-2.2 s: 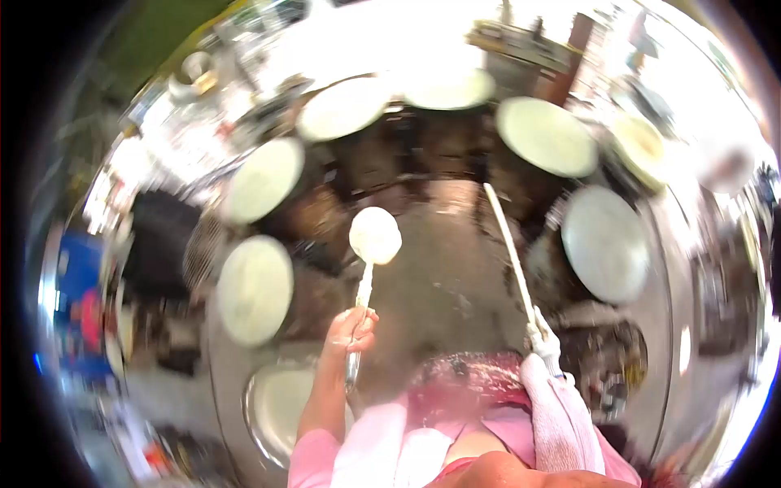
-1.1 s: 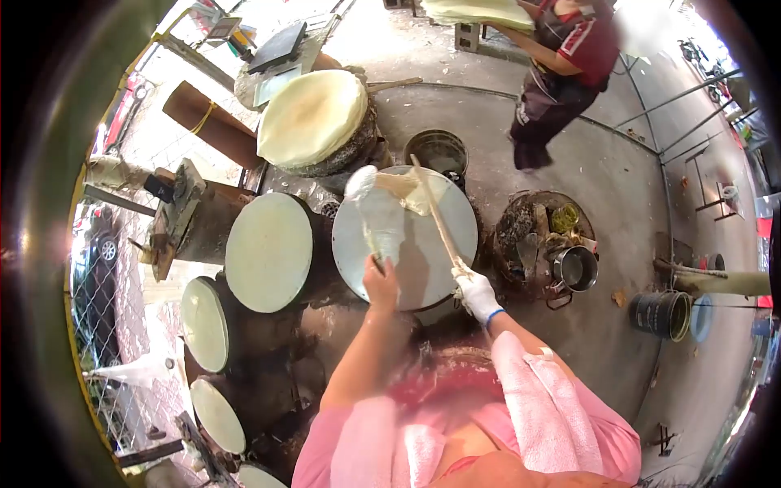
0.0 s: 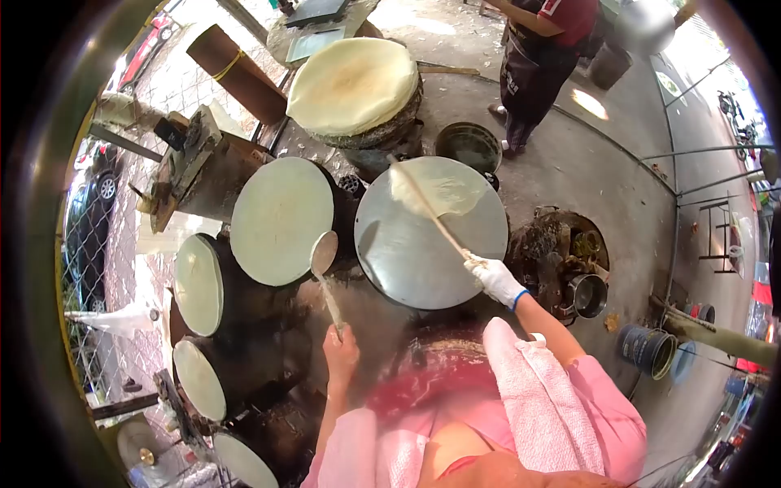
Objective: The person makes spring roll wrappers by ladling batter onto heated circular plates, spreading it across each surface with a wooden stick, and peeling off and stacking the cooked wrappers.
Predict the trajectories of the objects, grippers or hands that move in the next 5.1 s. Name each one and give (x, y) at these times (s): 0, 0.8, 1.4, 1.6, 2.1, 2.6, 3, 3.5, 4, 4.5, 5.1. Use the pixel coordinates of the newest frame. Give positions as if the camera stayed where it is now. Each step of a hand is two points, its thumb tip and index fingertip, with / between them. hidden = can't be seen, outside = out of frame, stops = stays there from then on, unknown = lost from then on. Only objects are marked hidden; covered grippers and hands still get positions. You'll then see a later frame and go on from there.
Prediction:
metal ladle: (325, 284) (341, 310) (352, 259) (364, 290) (334, 310) (295, 355) (324, 355) (350, 357) (362, 355) (367, 347) (418, 230)
long flat wooden stick: (437, 222) (423, 233) (444, 209) (430, 252) (404, 289) (429, 305) (462, 294) (457, 293) (481, 257) (438, 226) (499, 263)
left hand: (346, 328)/(348, 334) (370, 345)/(372, 350) (362, 295)/(353, 298) (370, 333)/(363, 334) (352, 359)/(350, 358) (317, 391)/(319, 394) (348, 391)/(350, 394) (382, 394)/(384, 397) (393, 391)/(394, 396) (396, 386)/(397, 388) (430, 251)/(426, 258)
right hand: (467, 267)/(461, 257) (486, 254)/(478, 248) (494, 224)/(485, 216) (492, 255)/(482, 252) (412, 315)/(406, 322) (425, 321)/(424, 328) (463, 310)/(466, 323) (495, 321)/(502, 322) (517, 284)/(519, 268) (494, 265)/(492, 241) (524, 302)/(517, 290)

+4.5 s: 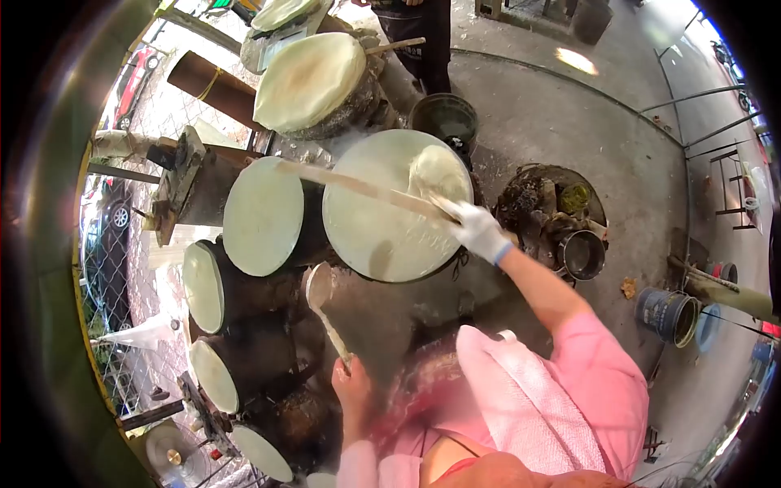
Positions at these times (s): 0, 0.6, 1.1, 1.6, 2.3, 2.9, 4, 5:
metal ladle: (325, 320) (358, 200) (375, 244) (307, 285) (189, 346) (172, 324) (179, 235) (181, 216)
long flat wooden stick: (381, 194) (457, 224) (443, 250) (436, 247) (200, 262) (178, 183) (335, 22) (251, 209)
pale round spring roll wrapper: (262, 216) (262, 216) (262, 216) (262, 216) (262, 216) (237, 213) (281, 85) (281, 85)
left hand: (355, 359)/(359, 361) (373, 219)/(370, 227) (390, 250)/(387, 257) (309, 321)/(319, 326) (192, 361)/(201, 362) (173, 340)/(178, 341) (175, 255)/(183, 255) (194, 237)/(192, 235)
right hand: (447, 226)/(442, 201) (489, 264)/(483, 251) (450, 280)/(447, 274) (456, 279)/(461, 264) (225, 291)/(228, 264) (209, 217)/(202, 201) (332, 66)/(342, 55) (255, 242)/(267, 233)

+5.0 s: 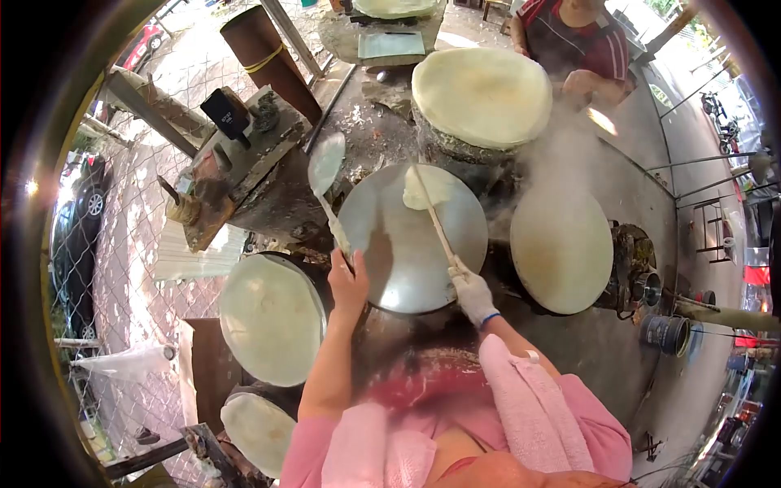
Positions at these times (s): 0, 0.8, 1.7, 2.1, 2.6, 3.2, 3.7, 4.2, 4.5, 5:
metal ladle: (328, 210) (319, 299) (339, 340) (329, 329) (363, 310) (322, 359) (314, 398) (340, 404) (364, 404) (376, 385)
long flat wooden stick: (438, 227) (413, 231) (412, 221) (410, 236) (420, 262) (362, 295) (396, 297) (457, 269) (461, 290) (463, 219)
left hand: (359, 251)/(349, 246) (345, 342)/(343, 344) (375, 372)/(375, 376) (360, 356)/(359, 363) (378, 351)/(370, 356) (353, 397)/(355, 399) (348, 427)/(350, 428) (375, 426)/(379, 426) (402, 423)/(404, 423) (411, 409)/(413, 409)
right hand: (454, 271)/(456, 260) (454, 268)/(453, 256) (467, 228)/(457, 222) (467, 228)/(456, 224) (482, 253)/(470, 249) (376, 316)/(380, 322) (421, 329)/(431, 329) (480, 298)/(486, 301) (490, 303)/(497, 307) (494, 256)/(501, 240)

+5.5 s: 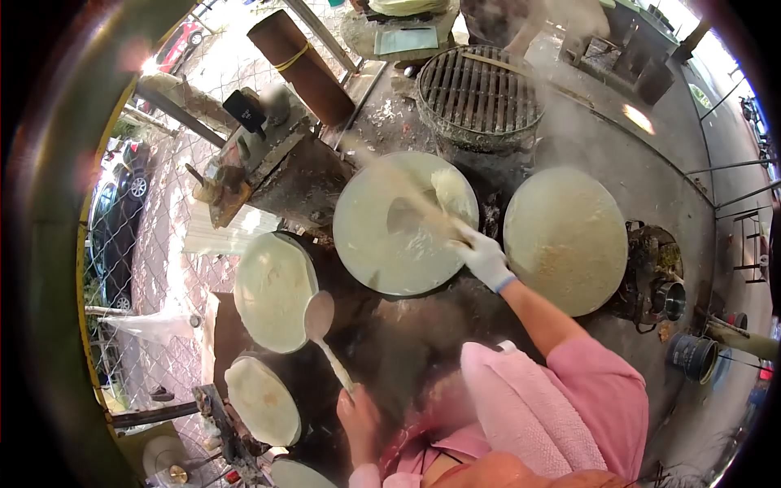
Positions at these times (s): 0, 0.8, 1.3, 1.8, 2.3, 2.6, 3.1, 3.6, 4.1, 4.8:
metal ladle: (327, 350) (338, 336) (347, 268) (385, 284) (327, 343) (275, 424) outside outside (238, 450) (222, 410)
long flat wooden stick: (415, 199) (459, 240) (439, 251) (453, 286) (417, 282) (368, 309) (216, 384) (203, 409) (204, 255) (228, 247)
round spring roll wrapper with browned spots: (262, 400) (262, 400) (262, 400) (262, 400) (262, 400) (262, 400) (261, 404) (254, 407) (257, 311) (275, 294)
left hand: (359, 387)/(361, 389) (367, 368)/(370, 375) (362, 283)/(368, 290) (398, 285)/(393, 294) (333, 369)/(346, 371) (288, 442)/(298, 441) outside outside (248, 469)/(252, 464) (231, 432)/(235, 424)
right hand: (453, 244)/(456, 220) (494, 273)/(491, 261) (493, 283)/(491, 269) (460, 305)/(457, 296) (458, 310)/(455, 298) (430, 335)/(426, 323) (241, 376)/(236, 369) (217, 393)/(215, 387) (242, 278)/(240, 262) (265, 255)/(259, 236)

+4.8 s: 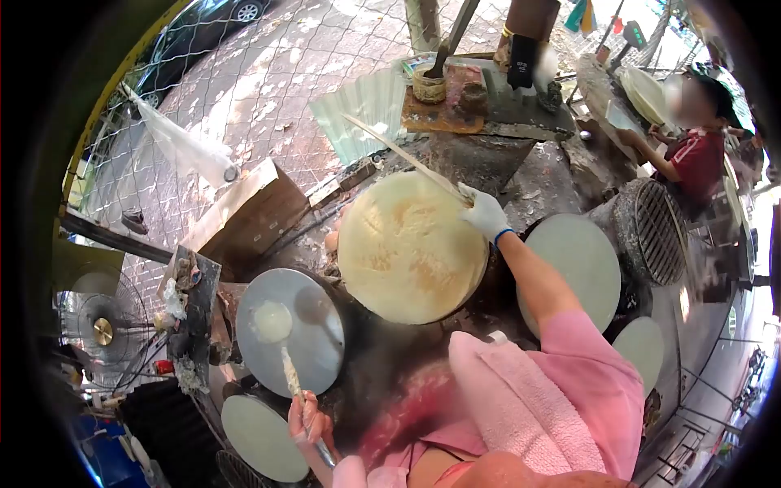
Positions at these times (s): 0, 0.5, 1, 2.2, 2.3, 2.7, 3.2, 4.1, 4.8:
metal ladle: (288, 364) (300, 333) (409, 391) hidden hidden outside outside outside outside
long flat wooden stick: (412, 161) (599, 113) (676, 199) outside outside outside outside outside (434, 466)
round spring roll wrapper with browned spots: (412, 246) (537, 237) (701, 232) hidden hidden hidden hidden hidden (662, 226)
pale round spring roll wrapper: (412, 251) (541, 247) (710, 244) hidden hidden hidden hidden hidden hidden
left hand: (288, 401)/(306, 397) (295, 363)/(311, 362) (411, 405)/(428, 405) outside outside outside outside outside outside
right hand: (460, 213)/(462, 186) (613, 231)/(615, 205) (696, 225)/(695, 215) outside outside outside outside outside (487, 478)/(480, 464)

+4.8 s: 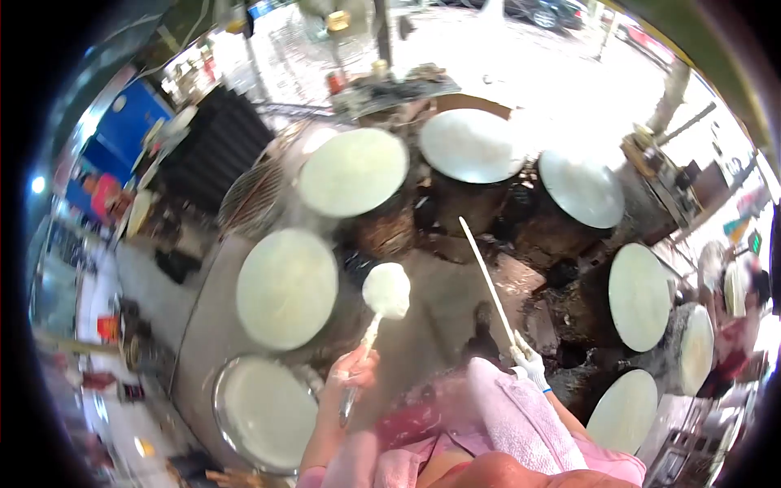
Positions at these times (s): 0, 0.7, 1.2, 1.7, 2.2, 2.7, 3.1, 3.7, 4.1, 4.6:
metal ladle: (372, 327) (499, 119) (442, 88) (419, 115) (415, 116) (406, 136) (403, 144) (403, 139) (426, 139) (451, 147)
long flat wooden stick: (492, 289) (527, 131) (505, 127) (495, 129) (477, 131) (501, 122) (496, 126) (482, 132) (476, 132) (486, 132)
left hand: (357, 345)/(375, 352) (502, 122)/(503, 132) (447, 110)/(442, 111) (422, 133)/(418, 141) (425, 134)/(425, 139) (423, 155)/(423, 161) (420, 164)/(420, 171) (415, 157)/(412, 164) (425, 158)/(417, 158) (442, 163)/(438, 163)
right hand: (514, 349)/(518, 332) (538, 166)/(546, 162) (509, 152)/(514, 156) (507, 152)/(505, 161) (506, 151)/(504, 157) (526, 132)/(523, 138) (524, 130)/(521, 135) (521, 135)/(517, 139) (516, 138)/(513, 144) (493, 161)/(485, 168)

